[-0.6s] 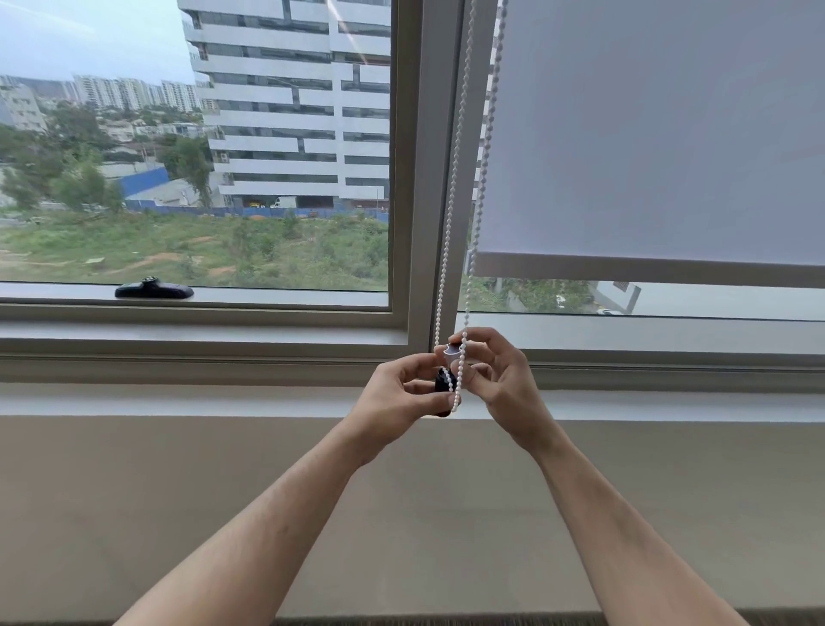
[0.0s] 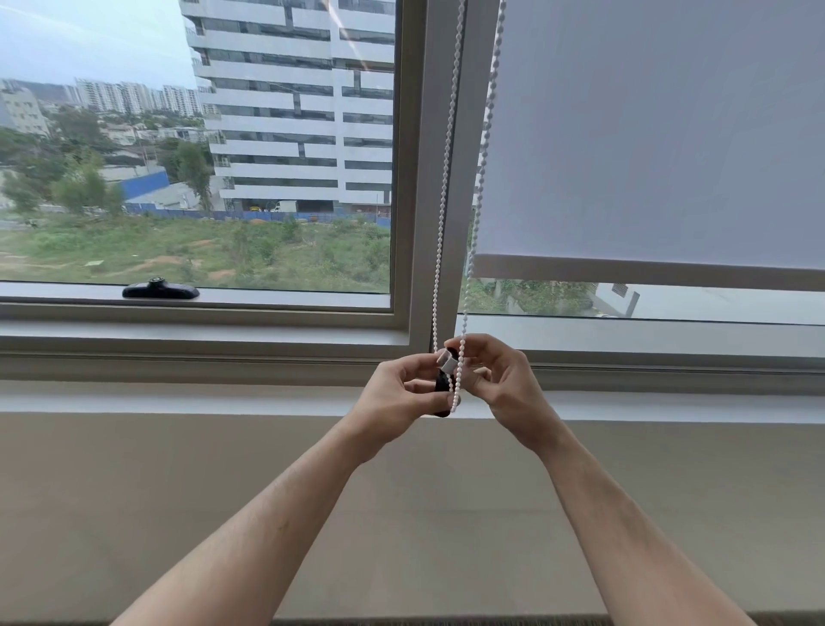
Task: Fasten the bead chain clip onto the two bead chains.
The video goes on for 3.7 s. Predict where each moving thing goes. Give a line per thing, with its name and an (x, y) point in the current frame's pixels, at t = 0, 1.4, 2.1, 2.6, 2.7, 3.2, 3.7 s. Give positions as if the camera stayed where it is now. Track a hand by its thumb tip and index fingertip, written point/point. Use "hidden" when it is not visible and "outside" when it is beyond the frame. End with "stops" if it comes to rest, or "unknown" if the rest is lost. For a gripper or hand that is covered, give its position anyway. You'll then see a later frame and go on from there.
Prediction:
white bead chain loop: (473, 232) (460, 228) (449, 225) (451, 227) (446, 226) (437, 228) (459, 234)
black chain clip body: (442, 392) (438, 400) (432, 406) (431, 409) (431, 408) (436, 412) (433, 436)
small silver clip cap: (447, 361) (442, 375) (440, 377) (438, 380) (438, 379) (436, 384) (434, 407)
left hand: (457, 401)/(462, 367) (453, 404)/(458, 372) (454, 406)/(455, 382) (451, 404)/(451, 380) (451, 404)/(451, 379) (438, 394)/(449, 372) (429, 422)/(415, 403)
right hand: (450, 369)/(445, 349) (452, 370)/(437, 363) (445, 371)/(434, 365) (437, 370)/(438, 366) (436, 372)/(437, 368) (440, 378)/(436, 374) (436, 402)/(434, 399)

